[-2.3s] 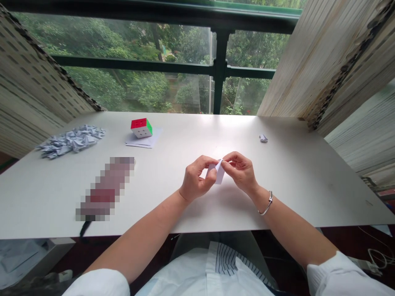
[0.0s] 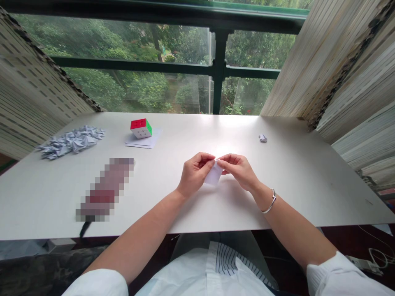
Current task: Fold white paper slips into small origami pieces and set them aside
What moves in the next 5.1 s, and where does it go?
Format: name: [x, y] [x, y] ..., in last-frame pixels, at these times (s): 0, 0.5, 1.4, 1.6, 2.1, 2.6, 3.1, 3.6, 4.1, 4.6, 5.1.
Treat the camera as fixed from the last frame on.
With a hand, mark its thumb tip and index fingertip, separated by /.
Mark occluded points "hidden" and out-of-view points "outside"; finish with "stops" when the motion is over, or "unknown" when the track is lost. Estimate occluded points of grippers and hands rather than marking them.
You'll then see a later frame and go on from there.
white folded paper slip: [214, 173] [216, 163] [217, 165] [217, 165] [215, 172] [212, 172] [214, 173] [214, 172] [218, 172] [215, 176] [219, 181]
left hand: [215, 163]/[214, 160] [218, 166]/[214, 161] [216, 167]/[215, 164] [216, 166]/[214, 165] [217, 164]/[213, 160] [214, 161]/[211, 161] [215, 164]/[212, 159] [216, 165]/[215, 165] [217, 164]/[216, 164] [218, 163]/[215, 165] [221, 167]/[219, 167]
right hand: [219, 163]/[219, 164] [222, 164]/[218, 163] [223, 163]/[220, 162] [222, 164]/[220, 163] [220, 163]/[219, 164] [218, 164]/[219, 166] [218, 164]/[219, 167] [217, 166]/[216, 166] [222, 161]/[222, 162] [220, 161]/[221, 165] [216, 168]/[220, 173]

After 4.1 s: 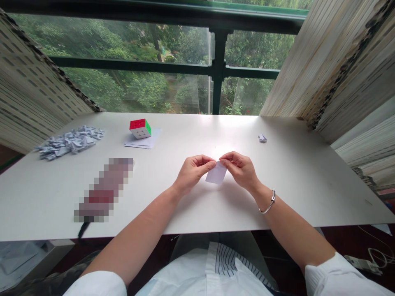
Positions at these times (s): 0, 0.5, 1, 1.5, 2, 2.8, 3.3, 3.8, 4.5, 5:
white folded paper slip: [217, 173] [214, 176] [218, 181] [213, 181] [215, 176] [214, 172] [215, 162] [217, 165] [214, 170] [212, 161]
left hand: [216, 165]/[215, 164] [217, 164]/[214, 165] [220, 167]/[218, 168] [217, 164]/[214, 167] [215, 162]/[213, 164] [215, 163]/[212, 169] [214, 164]/[214, 162] [215, 167]/[215, 166] [212, 161]/[214, 159] [208, 158]/[206, 147]
right hand: [221, 161]/[221, 163] [219, 162]/[220, 165] [215, 168]/[219, 173] [214, 169]/[219, 175] [216, 166]/[220, 171] [218, 162]/[221, 168] [219, 163]/[217, 162] [220, 167]/[217, 167] [221, 162]/[219, 161] [214, 171]/[212, 168]

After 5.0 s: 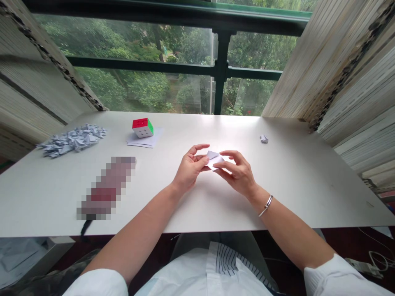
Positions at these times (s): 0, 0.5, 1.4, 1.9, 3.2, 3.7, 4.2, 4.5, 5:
left hand: [211, 157]/[209, 146] [217, 164]/[214, 156] [217, 164]/[217, 158] [217, 164]/[218, 158] [219, 164]/[216, 153] [218, 168]/[214, 150] [214, 164]/[210, 149] [215, 163]/[209, 149] [218, 171]/[217, 159]
right hand: [217, 170]/[215, 168] [222, 159]/[223, 164] [220, 160]/[221, 162] [220, 160]/[222, 165] [216, 166]/[222, 169] [217, 169]/[220, 173] [220, 166]/[223, 169] [219, 164]/[222, 167] [220, 172]/[221, 173]

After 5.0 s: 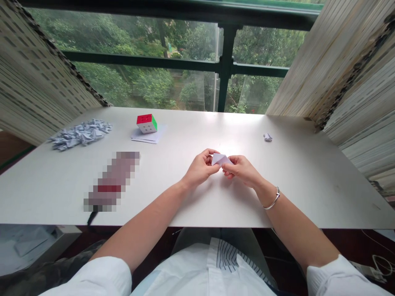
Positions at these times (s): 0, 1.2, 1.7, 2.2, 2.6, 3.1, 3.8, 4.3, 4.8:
left hand: [221, 168]/[220, 156] [214, 164]/[212, 153] [216, 164]/[213, 152] [218, 158]/[216, 152] [216, 157]/[212, 153] [215, 156]/[212, 150] [216, 159]/[211, 148] [222, 165]/[217, 153] [220, 160]/[215, 150]
right hand: [223, 169]/[224, 169] [228, 159]/[231, 162] [222, 162]/[228, 166] [222, 161]/[226, 167] [221, 160]/[224, 163] [223, 165]/[218, 161] [224, 161]/[219, 160] [221, 162]/[228, 156] [221, 161]/[227, 153]

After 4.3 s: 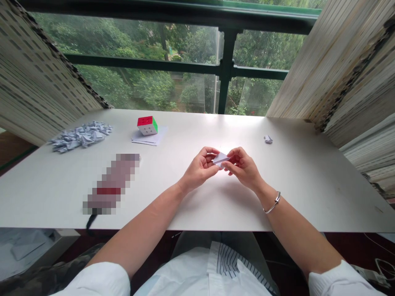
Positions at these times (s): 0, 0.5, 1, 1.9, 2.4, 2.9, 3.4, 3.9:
left hand: [223, 167]/[218, 155] [221, 162]/[216, 153] [217, 157]/[213, 150] [214, 157]/[211, 150] [217, 159]/[215, 150] [220, 163]/[218, 152] stops
right hand: [222, 164]/[229, 158] [222, 163]/[228, 155] [225, 161]/[224, 155] [224, 165]/[221, 153] [224, 161]/[222, 159] [224, 163]/[226, 163] stops

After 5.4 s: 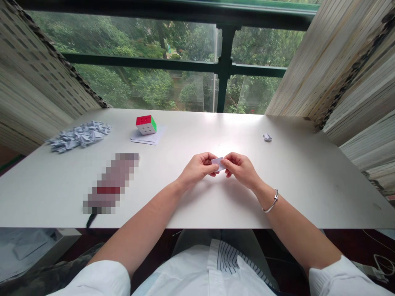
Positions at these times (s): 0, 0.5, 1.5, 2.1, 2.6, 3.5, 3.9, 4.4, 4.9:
white folded paper slip: [218, 164] [216, 159] [213, 170] [215, 168] [214, 172] [215, 167] [220, 160] [216, 157] [222, 156]
left hand: [221, 167]/[219, 163] [219, 162]/[216, 157] [221, 164]/[219, 167] [221, 162]/[219, 166] [222, 165]/[219, 168] [219, 159]/[219, 164] [218, 159]/[219, 151] [215, 154]/[214, 148] [221, 162]/[218, 156]
right hand: [221, 160]/[223, 165] [220, 162]/[222, 167] [215, 170]/[218, 175] [215, 171]/[223, 174] [217, 172]/[222, 174] [220, 164]/[221, 169] [225, 155]/[226, 154] [223, 160]/[222, 158] [221, 162]/[221, 149]

